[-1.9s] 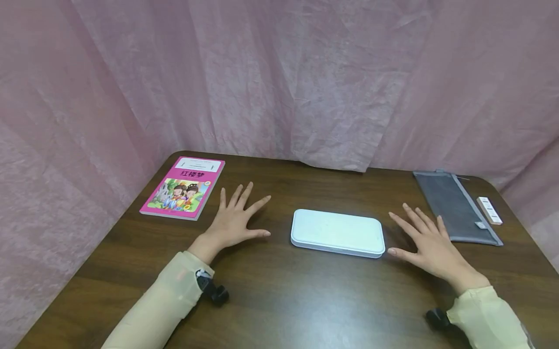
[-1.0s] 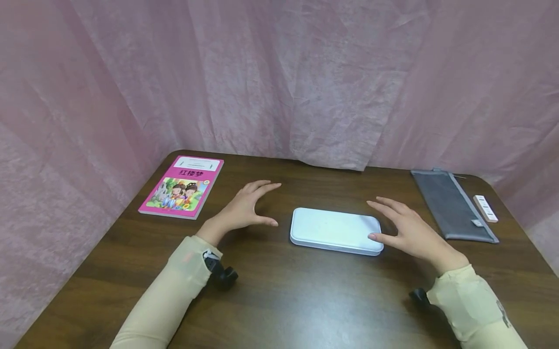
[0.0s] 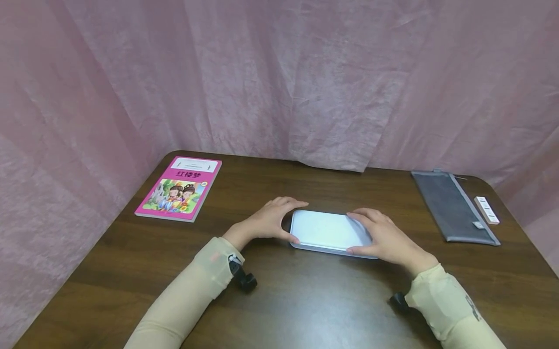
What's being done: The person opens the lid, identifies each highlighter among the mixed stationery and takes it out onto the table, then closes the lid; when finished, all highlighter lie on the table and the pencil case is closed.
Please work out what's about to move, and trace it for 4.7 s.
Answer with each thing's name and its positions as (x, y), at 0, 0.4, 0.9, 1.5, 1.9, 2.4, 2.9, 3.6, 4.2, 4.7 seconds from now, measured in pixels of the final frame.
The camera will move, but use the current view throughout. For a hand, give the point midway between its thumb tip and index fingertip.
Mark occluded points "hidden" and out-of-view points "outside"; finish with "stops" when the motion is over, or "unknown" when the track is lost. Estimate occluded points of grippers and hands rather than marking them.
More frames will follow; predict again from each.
light blue pencil case: (335, 234) (335, 234) (335, 233) (335, 234) (335, 234) (337, 233) (338, 234) (338, 233) (338, 228) (338, 223)
left hand: (302, 223) (302, 227) (301, 228) (301, 227) (301, 228) (302, 229) (301, 227) (290, 215) stops
right hand: (343, 232) (344, 233) (342, 234) (342, 233) (343, 233) (345, 231) (346, 228) (354, 211) (358, 198) (360, 193)

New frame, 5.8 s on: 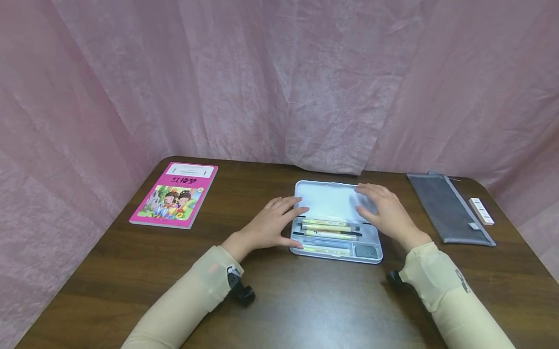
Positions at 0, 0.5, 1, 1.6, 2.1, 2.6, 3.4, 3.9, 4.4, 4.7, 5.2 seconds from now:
right hand: (353, 199) (349, 202) (347, 203) (348, 205) (355, 199) (358, 208) (352, 233) (348, 237) (346, 239) (345, 239) (351, 234)

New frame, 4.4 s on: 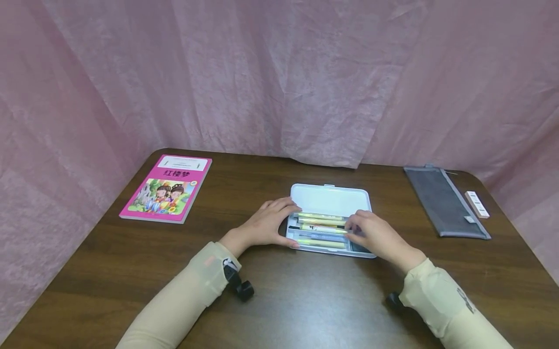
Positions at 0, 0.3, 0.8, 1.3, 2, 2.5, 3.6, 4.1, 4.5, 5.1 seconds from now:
pale yellow highlighter: (327, 229) (327, 228) (331, 224) (345, 218) (379, 214) (396, 221) (404, 232) (404, 237) stops
right hand: (343, 234) (342, 233) (348, 229) (366, 223) (399, 223) (413, 231) (420, 241) (418, 238) (414, 244) (414, 242)

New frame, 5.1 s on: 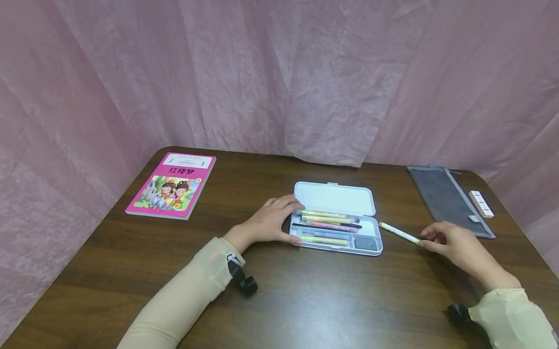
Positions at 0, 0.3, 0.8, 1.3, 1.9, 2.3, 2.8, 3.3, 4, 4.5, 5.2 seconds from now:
pale yellow highlighter: (328, 219) (328, 219) (328, 219) (328, 219) (328, 219) (329, 220) (329, 220) (335, 215) (359, 210) (381, 209) (405, 223)
right hand: (417, 240) (411, 228) (387, 217) (364, 218) (346, 223) (343, 225) (344, 224) (353, 220) (378, 217) (400, 218) (423, 233)

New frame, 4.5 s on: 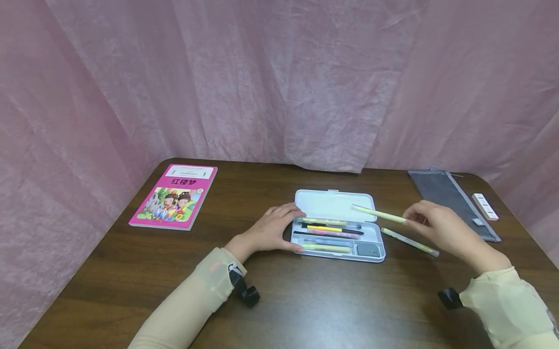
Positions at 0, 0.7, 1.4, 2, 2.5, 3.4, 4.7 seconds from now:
pale yellow highlighter: (382, 214) (407, 228) (417, 233) stops
right hand: (402, 222) (426, 237) (435, 243) (435, 246) (436, 245) (419, 222) (349, 220)

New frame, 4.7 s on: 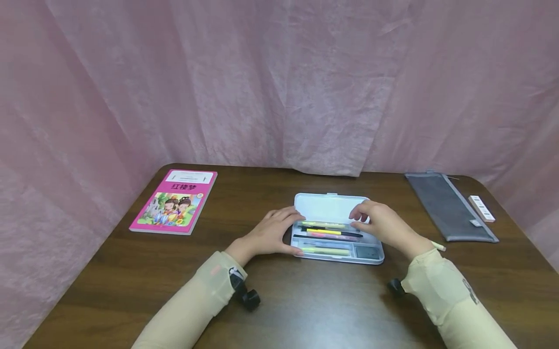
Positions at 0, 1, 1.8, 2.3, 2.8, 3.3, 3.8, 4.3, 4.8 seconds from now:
pale yellow highlighter: (327, 225) (326, 226) (327, 226) (333, 224) (347, 219) (364, 220) (383, 224) (401, 234) (410, 243)
right hand: (348, 223) (338, 230) (341, 230) (353, 227) (367, 225) (385, 225) (403, 232) (421, 243) (430, 253)

